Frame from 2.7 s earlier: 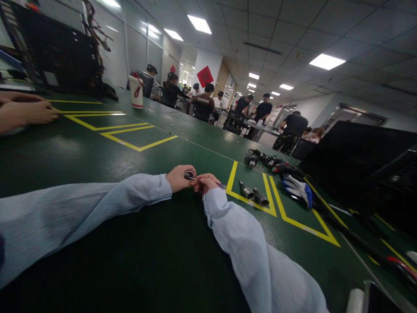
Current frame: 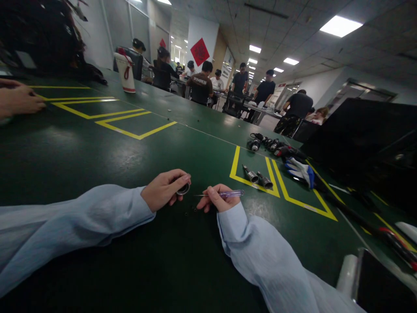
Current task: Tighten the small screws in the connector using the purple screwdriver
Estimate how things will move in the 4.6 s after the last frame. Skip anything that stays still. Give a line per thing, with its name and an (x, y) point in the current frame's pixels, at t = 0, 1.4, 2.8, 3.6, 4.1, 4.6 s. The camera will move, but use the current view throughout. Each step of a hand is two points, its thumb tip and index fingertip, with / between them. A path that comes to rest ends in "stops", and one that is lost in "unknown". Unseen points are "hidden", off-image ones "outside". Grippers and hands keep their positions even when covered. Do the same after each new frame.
cylindrical metal connector: (183, 188) (187, 196) (190, 190) (188, 192) (188, 191) (190, 189)
purple screwdriver: (223, 194) (225, 191) (217, 209) (221, 195) (205, 221) (228, 198)
left hand: (191, 178)/(190, 184) (198, 183)/(196, 190) (195, 192)/(200, 184) (195, 193)/(196, 187) (192, 197)/(196, 187) (194, 194)/(195, 180)
right hand: (208, 187)/(207, 195) (209, 185)/(208, 200) (199, 196)/(194, 206) (202, 190)/(201, 208) (183, 216)/(193, 228) (211, 189)/(206, 201)

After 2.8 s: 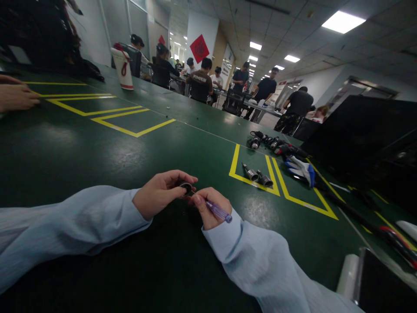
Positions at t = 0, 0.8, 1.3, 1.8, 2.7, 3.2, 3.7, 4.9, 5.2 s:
purple screwdriver: (215, 209) (220, 194) (203, 221) (226, 197) (214, 212) (213, 211) (213, 210) (221, 194) (222, 195)
right hand: (196, 196)/(191, 206) (199, 189)/(198, 208) (179, 216)/(190, 229) (208, 188)/(204, 200) (193, 199)/(187, 210) (193, 198)/(186, 210) (192, 200)/(186, 209) (201, 187)/(200, 204) (202, 185)/(201, 203)

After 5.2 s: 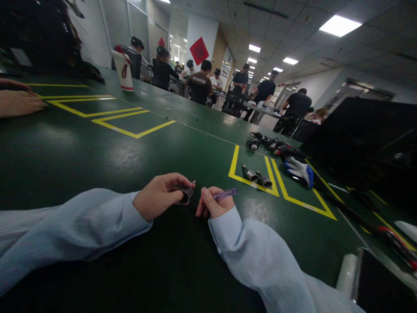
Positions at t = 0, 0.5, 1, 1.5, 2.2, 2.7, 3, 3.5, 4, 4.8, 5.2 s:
cylindrical metal connector: (186, 196) (187, 189) (187, 194) (186, 195) (185, 196) (139, 141) (113, 128) (185, 162) (203, 174) (200, 172) (199, 173)
purple screwdriver: (221, 195) (229, 205) (209, 224) (205, 228) (204, 229) (224, 194) (227, 190) (227, 177) (236, 180) (229, 182) (229, 183)
left hand: (190, 196)/(193, 188) (191, 193)/(196, 179) (191, 195)/(197, 183) (190, 194)/(196, 185) (191, 195)/(196, 187) (152, 142)/(144, 135) (130, 131)/(116, 124) (189, 171)/(190, 157) (213, 186)/(208, 177) (210, 178)/(203, 177) (205, 177)/(202, 178)
right hand: (202, 186)/(201, 203) (212, 192)/(203, 207) (189, 207)/(188, 213) (187, 209)/(188, 217) (188, 208)/(186, 217) (208, 182)/(204, 195) (209, 178)/(207, 184) (226, 174)/(223, 174) (228, 177)/(226, 177) (216, 178)/(213, 178) (215, 180)/(212, 179)

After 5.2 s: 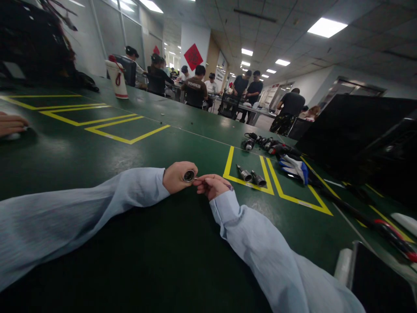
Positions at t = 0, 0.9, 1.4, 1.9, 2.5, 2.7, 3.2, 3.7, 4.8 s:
cylindrical metal connector: (189, 176) (189, 175) (189, 176) (191, 180) stops
left hand: (195, 179)/(192, 180) (199, 180)/(193, 180) (198, 183)/(195, 181) (199, 184)/(195, 184) (199, 187)/(196, 187) stops

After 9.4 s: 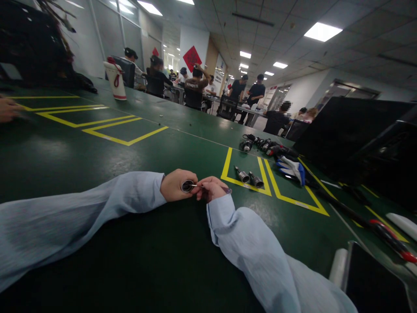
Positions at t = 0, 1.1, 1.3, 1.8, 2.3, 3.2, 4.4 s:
cylindrical metal connector: (188, 185) (187, 186) (187, 187) (189, 193) (189, 195) (189, 196) (186, 188)
left hand: (197, 193)/(194, 191) (197, 194)/(194, 193) (198, 193)/(194, 193) (198, 199)/(194, 199) (198, 202)/(191, 200) (197, 206)/(193, 202) (196, 193)/(193, 193)

